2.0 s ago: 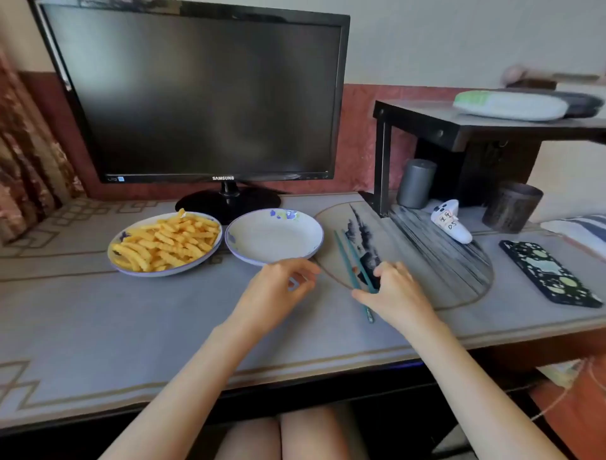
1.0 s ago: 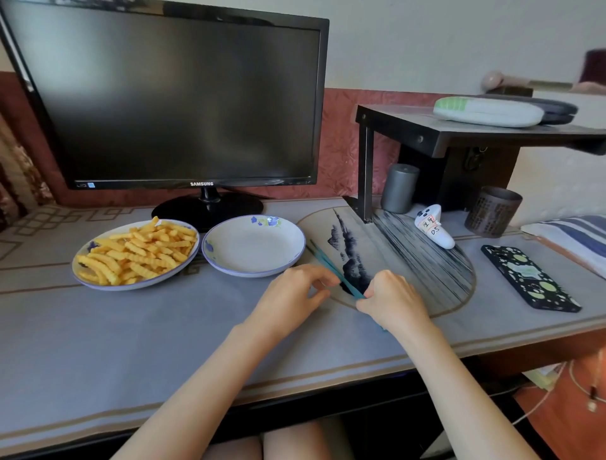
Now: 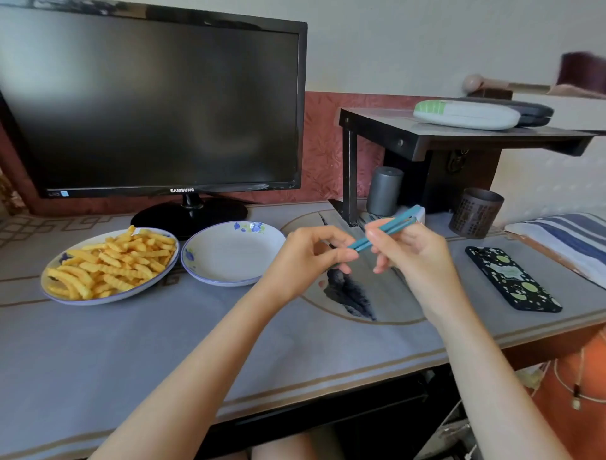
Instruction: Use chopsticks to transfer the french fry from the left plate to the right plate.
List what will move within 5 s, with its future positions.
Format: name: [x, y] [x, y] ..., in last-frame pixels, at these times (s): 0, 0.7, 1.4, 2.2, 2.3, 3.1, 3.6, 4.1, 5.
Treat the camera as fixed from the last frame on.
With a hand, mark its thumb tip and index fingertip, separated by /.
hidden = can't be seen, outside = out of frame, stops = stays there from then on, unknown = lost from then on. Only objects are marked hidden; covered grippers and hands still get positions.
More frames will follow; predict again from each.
pair of teal chopsticks: [358, 247] [208, 249] [191, 248] [215, 210] [218, 209] [223, 219] [263, 200] [276, 199] [218, 216]
short crinkle-cut fry: hidden hidden hidden hidden hidden [145, 250] [175, 222] [202, 238] [202, 238]
left hand: [354, 256]/[355, 251] [216, 238]/[226, 236] [198, 243]/[209, 244] [18, 223]/[34, 217] [21, 240]/[33, 233] [41, 262]/[63, 255] stops
right hand: [370, 229]/[365, 229] [235, 192]/[226, 202] [198, 188]/[206, 231] [227, 179]/[213, 202] [230, 181]/[214, 203] [231, 189]/[218, 217] [272, 179]/[257, 198] [284, 178]/[267, 196] [231, 190]/[214, 214]

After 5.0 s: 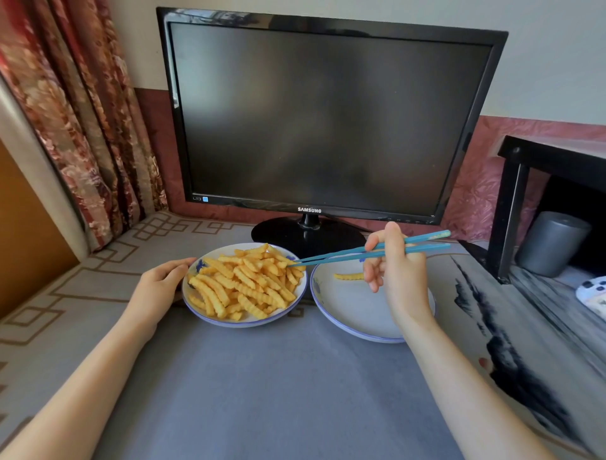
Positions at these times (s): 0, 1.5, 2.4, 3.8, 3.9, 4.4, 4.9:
pair of teal chopsticks: [369, 253] [371, 250] [363, 253] [474, 265] [474, 265] [377, 255] [346, 251]
long curved crinkle-cut fry: [286, 267] [358, 286] stops
crinkle-cut fry: hidden hidden [273, 267] [372, 273] [374, 278] stops
right hand: [391, 224]/[369, 251] [388, 217]/[366, 247] [376, 222]/[356, 255] [493, 240]/[467, 262] [495, 236]/[467, 258] [391, 219]/[369, 252] [361, 220]/[340, 252]

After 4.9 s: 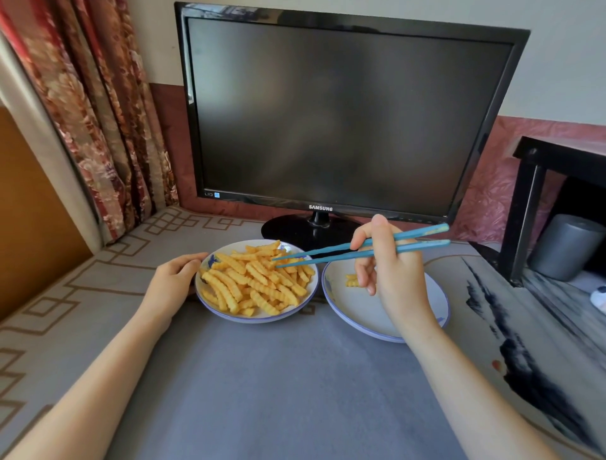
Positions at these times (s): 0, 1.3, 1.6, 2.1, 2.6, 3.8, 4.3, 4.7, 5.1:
pair of teal chopsticks: [362, 249] [458, 260] [446, 249] [392, 268] [412, 263] [401, 268] [392, 273] [381, 277] [428, 264]
crinkle-cut fry: [273, 264] [379, 273] [379, 274] hidden hidden hidden hidden hidden hidden
crinkle-cut fry: hidden hidden hidden [284, 280] [298, 271] hidden hidden hidden [395, 271]
crinkle-cut fry: hidden hidden hidden hidden hidden hidden [288, 293] [289, 294] [303, 277]
right hand: [377, 218]/[355, 250] [474, 233]/[447, 256] [462, 232]/[441, 249] [406, 233]/[388, 265] [436, 228]/[411, 262] [421, 232]/[400, 266] [405, 237]/[383, 274] [397, 243]/[379, 277] [450, 232]/[429, 261]

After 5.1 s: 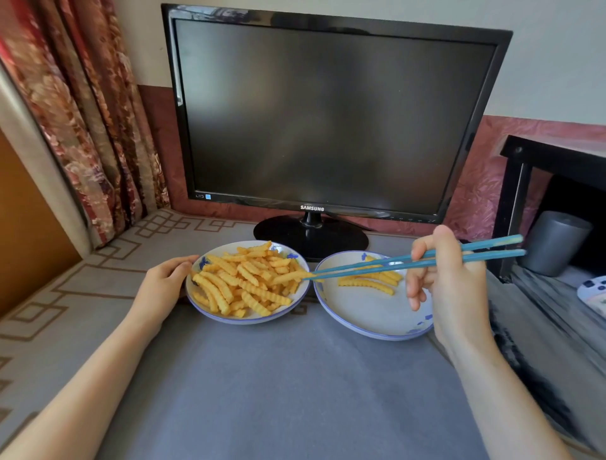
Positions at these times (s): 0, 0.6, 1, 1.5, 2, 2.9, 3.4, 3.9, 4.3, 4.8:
pair of teal chopsticks: [417, 262] [472, 259] [433, 251] [366, 269] [390, 260] [412, 254] [347, 271] [346, 267] [352, 268] [350, 278]
crinkle-cut fry: [293, 277] [371, 270] [372, 273] [372, 273] [372, 273] [372, 273] hidden hidden hidden hidden
crinkle-cut fry: hidden hidden hidden [269, 271] [286, 262] [364, 273] stops
right hand: [437, 230]/[417, 259] [489, 233]/[461, 255] [451, 227]/[427, 252] [380, 240]/[357, 269] [411, 228]/[386, 260] [428, 233]/[409, 256] [350, 244]/[332, 272] [349, 242]/[332, 268] [354, 242]/[338, 270] [348, 251]/[336, 282]

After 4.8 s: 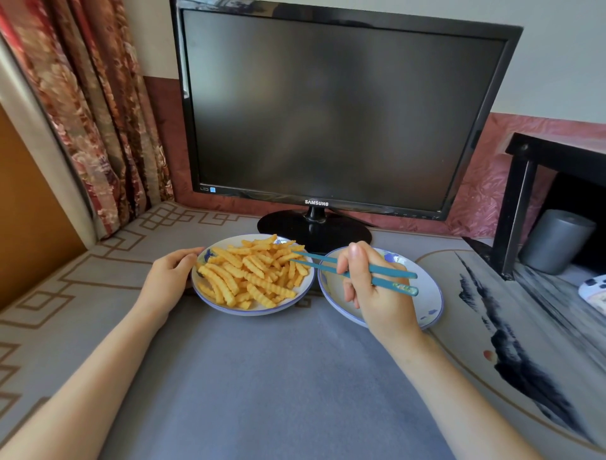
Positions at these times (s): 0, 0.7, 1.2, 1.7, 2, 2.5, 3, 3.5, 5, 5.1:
pair of teal chopsticks: [356, 270] [358, 259] [375, 258] [442, 250] [430, 247] [371, 272] [408, 257] [450, 250] [444, 248] [453, 249]
crinkle-cut fry: [291, 257] [289, 256] [295, 253] [365, 257] [362, 262] hidden hidden hidden hidden hidden
long crinkle-cut fry: [271, 286] [271, 286] [271, 286] [271, 286] [271, 286] [269, 286] [288, 267] [359, 260] [357, 265] [357, 265]
crinkle-cut fry: hidden hidden hidden hidden hidden hidden hidden hidden [344, 248] [363, 254]
right hand: [356, 244]/[342, 275] [361, 233]/[345, 260] [387, 228]/[366, 259] [459, 223]/[433, 249] [443, 224]/[419, 247] [379, 235]/[364, 271] [433, 223]/[409, 259] [470, 221]/[441, 249] [460, 219]/[436, 250] [471, 217]/[444, 248]

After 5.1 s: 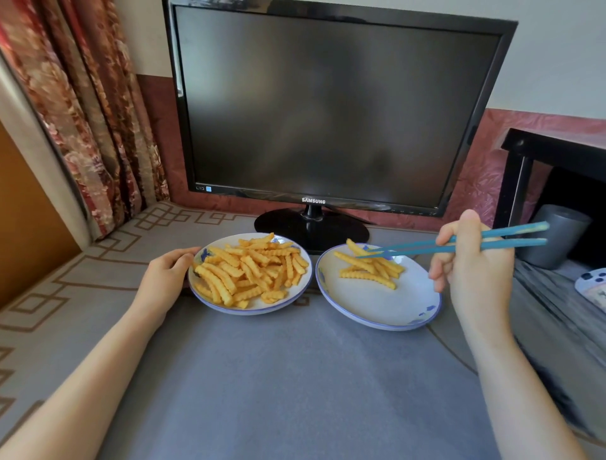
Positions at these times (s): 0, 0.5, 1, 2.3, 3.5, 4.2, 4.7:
pair of teal chopsticks: [451, 245] [462, 244] [424, 240] [390, 249] [409, 250] [355, 270] [473, 246]
crinkle-cut fry: [361, 251] [371, 260] [373, 262] hidden hidden hidden hidden
crinkle-cut fry: hidden hidden hidden [284, 245] hidden hidden [365, 258]
crinkle-cut fry: hidden hidden hidden hidden hidden [264, 280] [373, 244]
right hand: [468, 212]/[441, 244] [479, 217]/[449, 240] [440, 211]/[415, 237] [412, 219]/[388, 251] [423, 222]/[401, 250] [368, 236]/[351, 272] [492, 221]/[462, 243]

